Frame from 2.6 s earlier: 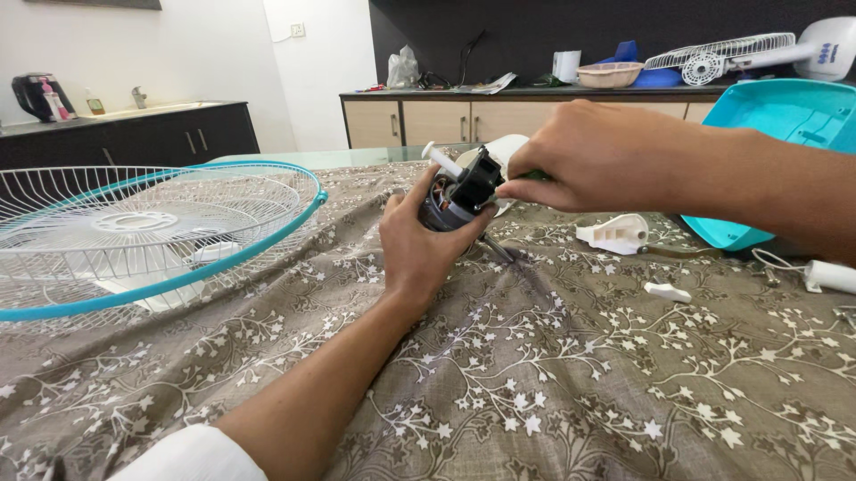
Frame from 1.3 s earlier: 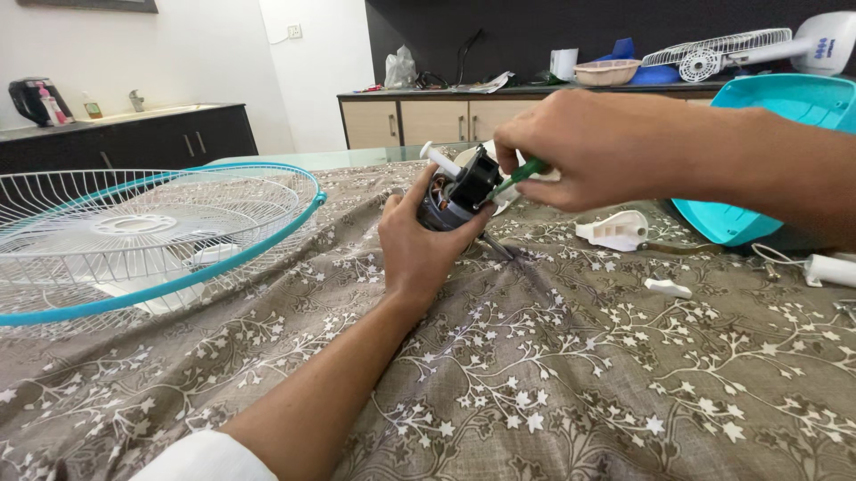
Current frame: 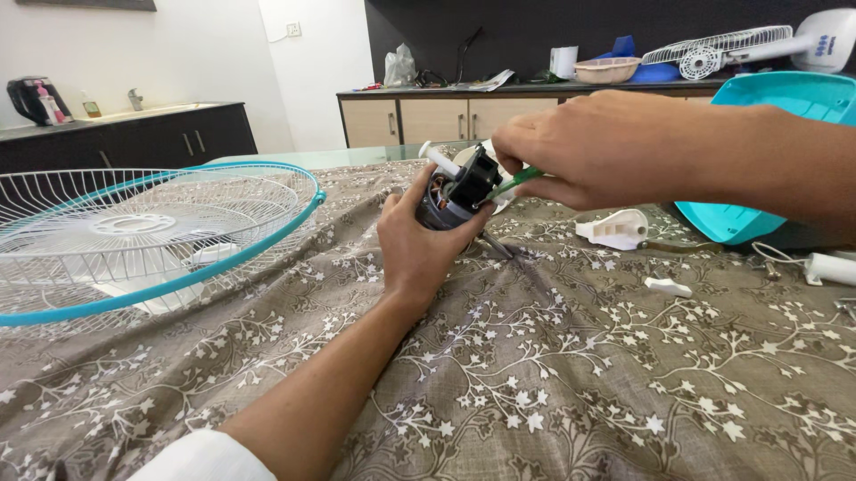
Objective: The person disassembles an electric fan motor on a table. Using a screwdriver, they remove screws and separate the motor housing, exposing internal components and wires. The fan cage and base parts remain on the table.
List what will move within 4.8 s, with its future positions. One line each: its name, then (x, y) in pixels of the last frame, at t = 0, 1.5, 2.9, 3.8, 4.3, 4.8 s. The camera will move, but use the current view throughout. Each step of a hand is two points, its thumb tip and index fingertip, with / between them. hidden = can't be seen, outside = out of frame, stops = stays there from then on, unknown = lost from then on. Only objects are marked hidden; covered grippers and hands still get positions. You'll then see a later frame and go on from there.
green-handled screwdriver: (518, 179) (501, 187) hidden (509, 180) stops
right hand: (519, 197)/(524, 164) (508, 187)/(525, 167) (506, 177)/(544, 163) (520, 192)/(512, 162) (495, 195)/(515, 158) (506, 199)/(531, 173)

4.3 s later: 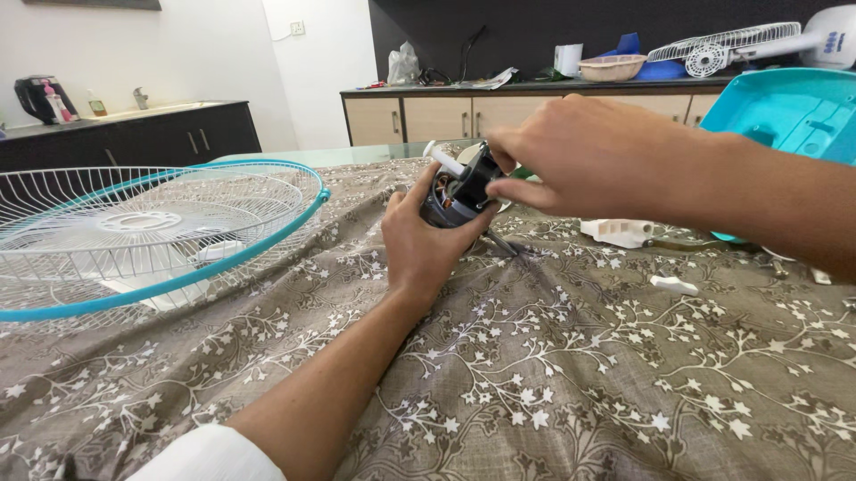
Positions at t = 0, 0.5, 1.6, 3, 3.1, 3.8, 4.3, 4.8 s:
green-handled screwdriver: (518, 175) (514, 176) (518, 184) hidden hidden hidden (588, 209) (564, 245)
left hand: (497, 214)/(437, 169) (497, 213)/(438, 169) (496, 212)/(434, 164) (501, 231)/(440, 162) stops
right hand: (498, 192)/(518, 155) (509, 196)/(534, 170) (510, 181)/(553, 183) (512, 231)/(507, 221) (509, 229)/(508, 219) (507, 214)/(522, 218) (598, 219)/(602, 210) (551, 249)/(544, 226)

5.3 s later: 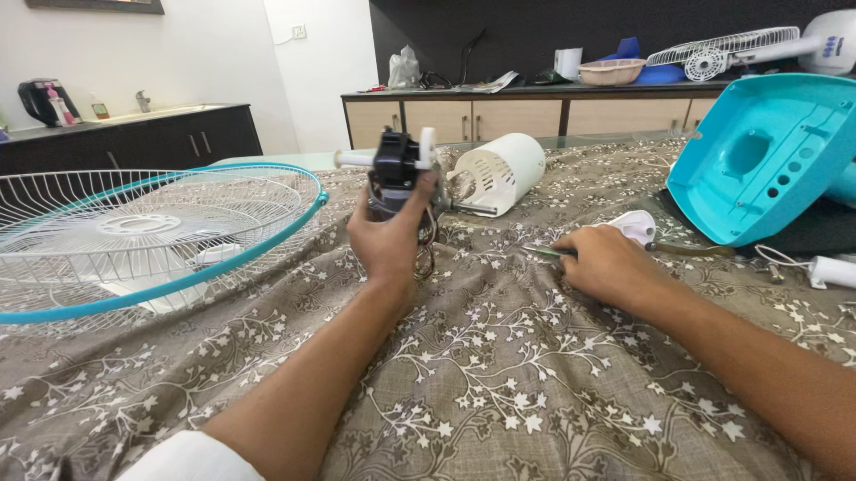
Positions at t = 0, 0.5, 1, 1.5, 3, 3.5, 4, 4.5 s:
grey fan motor with black gearbox and wires: (401, 178) (392, 171) (467, 186) (491, 201) (498, 180) (507, 195) (503, 193) (491, 193)
green-handled screwdriver: (558, 253) hidden hidden hidden (575, 264) stops
left hand: (429, 185)/(406, 191) (395, 168)/(389, 173) (464, 205)/(460, 185) (484, 229)/(478, 212) (472, 219)/(438, 153) (468, 208)/(450, 154) (464, 207)/(445, 160) (454, 201)/(437, 167)
right hand: (567, 263)/(559, 249) (547, 189)/(511, 209) (531, 218)/(503, 240) (545, 220)/(536, 246) (539, 224)/(521, 219) (522, 247)/(509, 245) (530, 254)/(526, 231) (593, 177)/(584, 175)

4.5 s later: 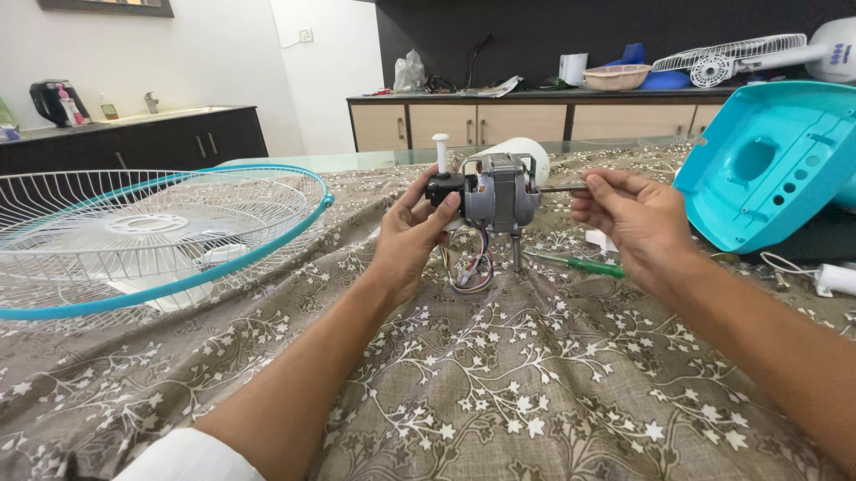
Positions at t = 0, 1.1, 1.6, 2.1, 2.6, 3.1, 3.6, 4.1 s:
grey fan motor with black gearbox and wires: (492, 194) (490, 192) (492, 193) (493, 192) (488, 192) (468, 204) (464, 214) (457, 216)
left hand: (455, 201)/(438, 167) (454, 202)/(438, 167) (453, 204)/(436, 169) (455, 204)/(440, 166) (449, 200)/(436, 173) (431, 204)/(421, 208) (429, 208)/(414, 218) (414, 209)/(406, 227)
right hand: (594, 178)/(585, 176) (600, 185)/(592, 173) (604, 182)/(590, 176) (606, 182)/(591, 188) (587, 183)/(569, 238) (513, 276)/(518, 255) (508, 274)/(515, 260) (632, 207)/(643, 185)

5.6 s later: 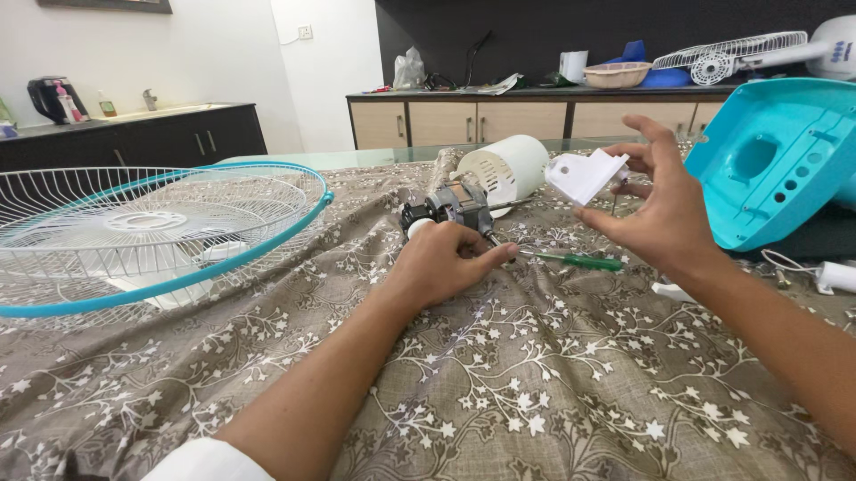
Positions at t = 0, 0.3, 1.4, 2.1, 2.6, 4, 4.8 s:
grey fan motor with black gearbox and wires: (456, 210) (457, 207) (455, 213) (456, 209) (452, 213) (459, 195) (406, 179)
white plastic fan neck bracket: (584, 175) (578, 168) (555, 234) (564, 227) stops
left hand: (513, 257)/(479, 262) (510, 259)/(486, 251) (438, 221)/(404, 192) (445, 222)/(403, 199) (442, 207)/(410, 193) (465, 201)/(424, 171) (356, 162)/(398, 164)
right hand: (575, 215)/(625, 122) (566, 209)/(614, 114) (545, 262)/(554, 211) (498, 258)/(513, 262) (500, 223)/(494, 240) (476, 232)/(493, 265) (451, 265)/(451, 222)

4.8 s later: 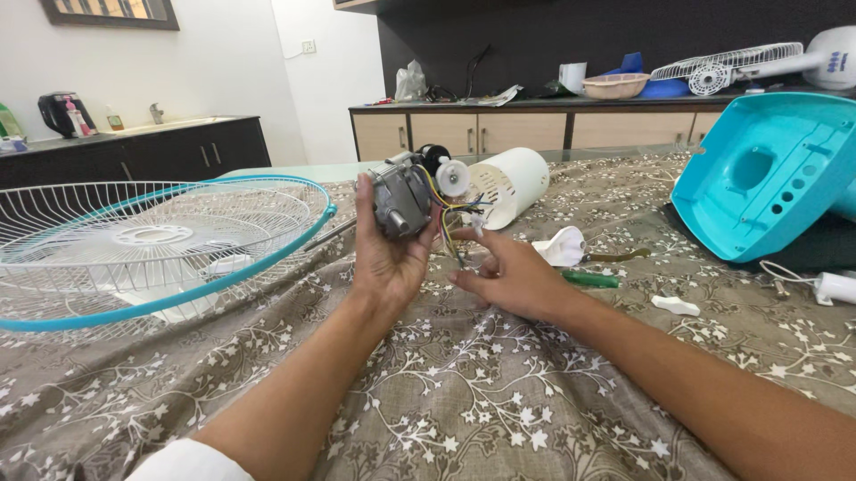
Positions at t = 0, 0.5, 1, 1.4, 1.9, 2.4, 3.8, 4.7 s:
grey fan motor with black gearbox and wires: (408, 195) (430, 213) (455, 234) (453, 235) (439, 227) (455, 237) (453, 240) (445, 237)
left hand: (359, 180)/(400, 180) (399, 182)/(432, 202) (431, 197)/(468, 221) (429, 193)/(478, 224) (408, 192)/(459, 217) (441, 202)/(444, 221) (463, 237)/(428, 220) (427, 215)/(417, 241)
right hand: (453, 280)/(452, 237) (586, 160)/(575, 136) (578, 195)/(584, 172) (576, 206)/(579, 203) (517, 248)/(527, 196) (541, 218)/(540, 208) (528, 252)/(532, 250) (450, 273)/(453, 251)

